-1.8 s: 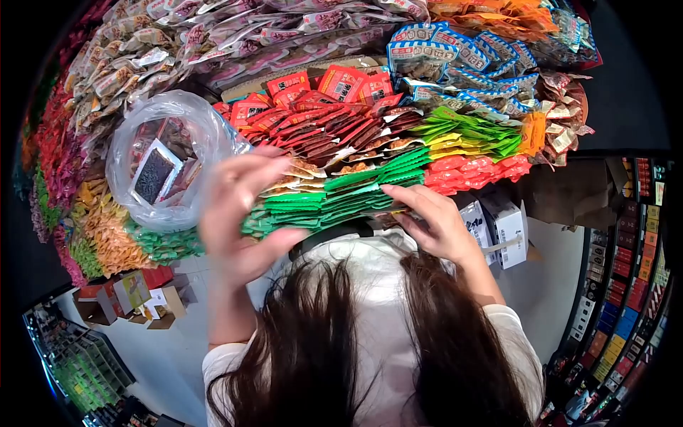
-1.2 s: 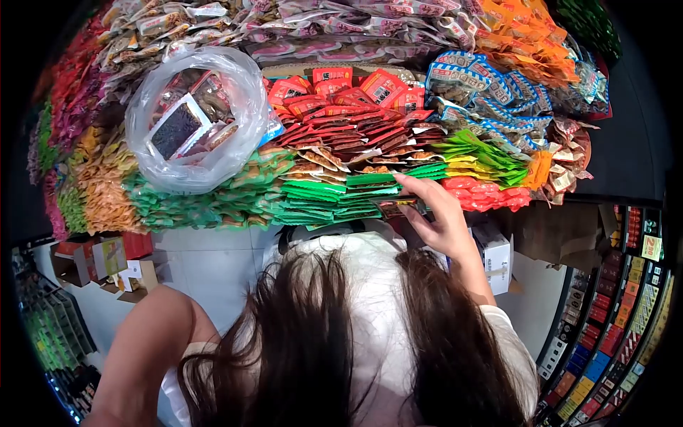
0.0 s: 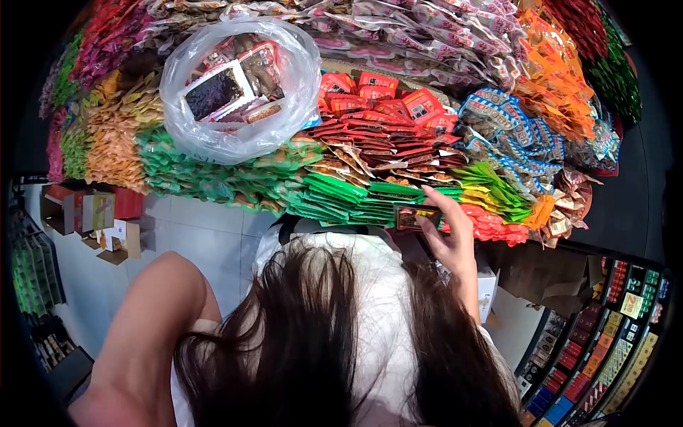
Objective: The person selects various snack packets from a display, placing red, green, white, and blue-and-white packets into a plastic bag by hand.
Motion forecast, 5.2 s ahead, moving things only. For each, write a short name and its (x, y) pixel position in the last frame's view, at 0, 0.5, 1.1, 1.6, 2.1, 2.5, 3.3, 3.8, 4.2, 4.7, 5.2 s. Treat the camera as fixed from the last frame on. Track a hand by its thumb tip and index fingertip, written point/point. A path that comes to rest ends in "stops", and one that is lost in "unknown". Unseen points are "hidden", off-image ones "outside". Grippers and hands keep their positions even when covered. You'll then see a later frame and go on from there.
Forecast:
dark brown snack packet: (416, 218) (490, 192) (456, 183) (435, 188) (435, 187) (435, 176) (437, 189) (432, 191) (428, 185) stops
right hand: (420, 221)/(425, 187) (491, 195)/(499, 183) (466, 195)/(472, 181) (448, 198)/(453, 189) (452, 198)/(455, 186) (456, 184)/(458, 176) (458, 202)/(459, 187) (457, 207)/(447, 190) (450, 195)/(445, 186) stops

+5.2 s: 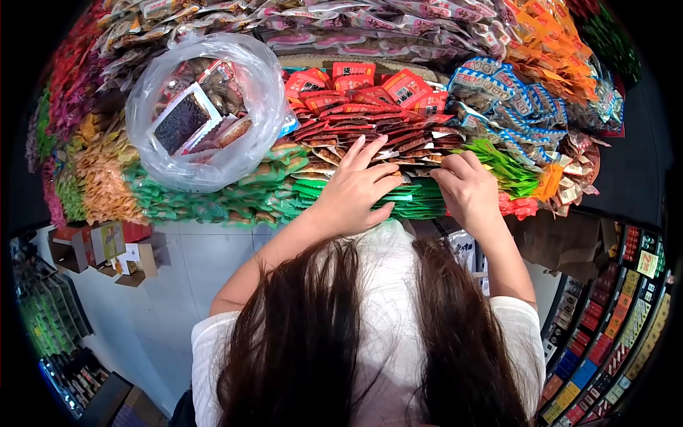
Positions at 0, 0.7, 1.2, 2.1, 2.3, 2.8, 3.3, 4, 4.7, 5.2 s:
dark brown snack packet: (422, 173) (407, 168) hidden hidden hidden hidden hidden hidden hidden hidden
dark snack packet with white border: (184, 121) (184, 121) (184, 121) (184, 121) (184, 121) (169, 134) (158, 144) (464, 140) (429, 164) (412, 198)
left hand: (389, 204)/(400, 180) (388, 205)/(398, 181) (388, 205)/(398, 182) (232, 187)/(223, 164) (187, 189)/(172, 170) (189, 200)/(176, 192) (188, 197)/(177, 192) (331, 190)/(338, 181) (370, 181)/(386, 166) (373, 170)/(382, 166)
right hand: (443, 181)/(437, 173) (426, 176)/(426, 174) (428, 170)/(425, 170) (368, 171)/(349, 159) (230, 161)/(211, 154) (178, 162)/(175, 105) (175, 157)/(175, 109) (475, 150)/(468, 132) (446, 174)/(439, 159) (447, 213)/(423, 196)

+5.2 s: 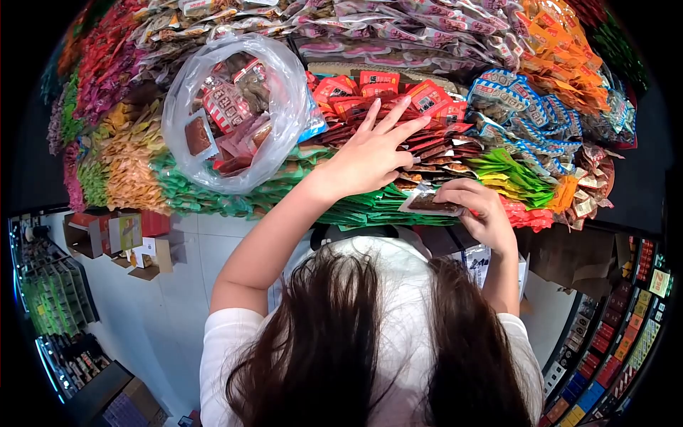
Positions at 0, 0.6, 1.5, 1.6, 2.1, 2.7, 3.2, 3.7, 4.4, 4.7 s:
dark snack packet with white border: (431, 202) (442, 194) (418, 167) (417, 171) (417, 165) (411, 163) hidden hidden hidden hidden
left hand: (395, 174)/(404, 170) (395, 183)/(410, 175) (391, 183)/(414, 167) (390, 183)/(413, 167) (389, 181)/(413, 168) (388, 183)/(416, 167) (388, 184)/(409, 168) (295, 219)/(297, 205) (221, 203)/(211, 194) (217, 198)/(209, 188)
right hand: (465, 217)/(442, 199) (471, 206)/(454, 187) (432, 186)/(422, 172) (432, 185)/(427, 175) (435, 178)/(438, 178) (426, 177)/(427, 177) (428, 181)/(428, 180) (380, 170)/(367, 159) (235, 182)/(225, 162) (239, 174)/(235, 162)

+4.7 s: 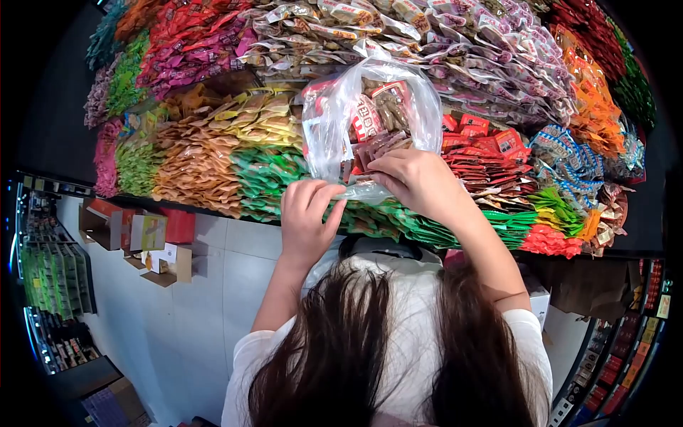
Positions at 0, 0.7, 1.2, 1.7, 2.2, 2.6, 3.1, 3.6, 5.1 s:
red snack packet with clear back: (365, 177) (372, 162) (461, 175) (478, 204) (477, 227) (489, 208) (504, 201) (513, 201) (517, 152)
red snack packet with clear back: (363, 179) (369, 166) (462, 186) (471, 211) (473, 232) (482, 204) (486, 188) (475, 196) (463, 195)
left hand: (339, 202)/(339, 189) (352, 200)/(357, 192) (435, 222)/(440, 207) (454, 211)/(457, 205) (461, 217)/(467, 214) (479, 216)/(478, 203) (481, 196)/(484, 195) (467, 188)/(476, 194) (454, 190)/(457, 186)
right hand: (380, 181)/(376, 169) (385, 174)/(384, 158) (473, 187)/(465, 164) (483, 229)/(486, 181) (491, 233)/(487, 213) (492, 221)/(493, 196) (506, 214)/(503, 165) (517, 208)/(512, 179) (526, 165)/(525, 159)

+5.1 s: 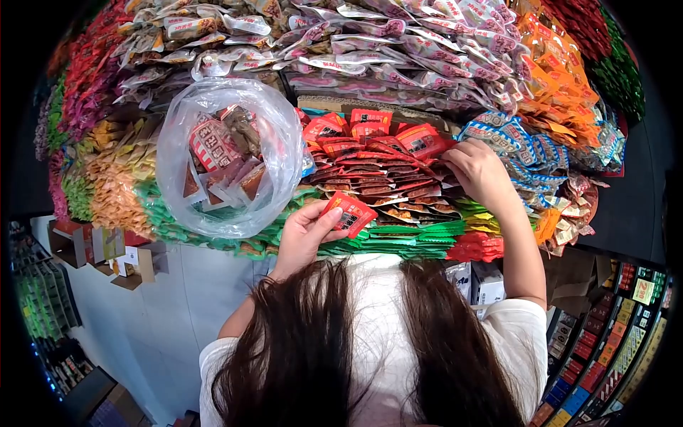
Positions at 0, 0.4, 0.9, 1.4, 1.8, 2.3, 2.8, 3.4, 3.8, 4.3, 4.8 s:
clear plastic bag of snacks: (229, 157) (229, 157) (229, 157) (229, 157) (229, 157) (229, 157) (229, 157) (229, 157) (229, 157) (207, 163) (206, 161)
red snack packet with clear back: (435, 151) (423, 145) (404, 135) (416, 137) stops
red snack packet with clear back: (348, 215) (345, 217) (342, 218) (352, 215) (438, 176) (435, 153) (419, 151) (416, 154) hidden hidden hidden
left hand: (334, 211)/(343, 202) (330, 214)/(339, 204) (329, 215)/(336, 204) (341, 216)/(343, 200) (393, 211)/(395, 174) (393, 193)/(404, 151) (390, 194)/(401, 160) (382, 214)/(394, 168) (212, 212)/(195, 178) (192, 211)/(158, 168) (191, 208)/(162, 161)
right hand: (449, 166)/(448, 158) (434, 157)/(445, 149) (413, 136)/(414, 133) (383, 198)/(382, 174) (447, 186)/(447, 176) (450, 156)/(445, 142) (434, 155)/(430, 142) (431, 161)/(429, 153) (279, 200)/(258, 187) (256, 197)/(241, 182) (262, 205)/(249, 194)

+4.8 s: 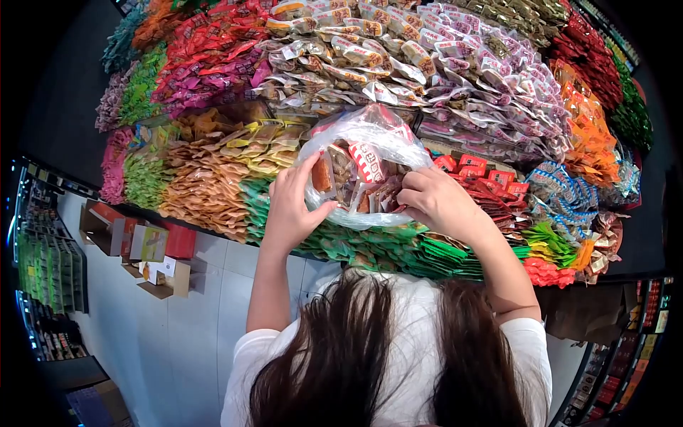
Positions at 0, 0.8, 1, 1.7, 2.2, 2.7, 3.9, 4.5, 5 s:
small stack of red snack packets: (393, 201) (414, 232) (427, 244) (503, 173) (497, 176) (492, 174) (525, 190) (509, 189) (495, 175)
red snack packet with pale blue-edged back: (321, 174) (321, 174) (321, 174) (325, 179) (316, 179) (316, 198) hidden hidden hidden
left hand: (331, 207)/(317, 155) (395, 236)/(413, 225) (417, 249)/(419, 238) (339, 199)/(336, 171) (320, 196)/(318, 165) (304, 202)/(297, 178) outside outside outside
right hand: (410, 211)/(403, 200) (420, 215)/(416, 190) (436, 246)/(429, 220) (513, 175)/(513, 167) (502, 178)/(502, 172) (499, 179)/(495, 172) (535, 196)/(536, 187) (519, 192)/(519, 187) (500, 185)/(500, 178)

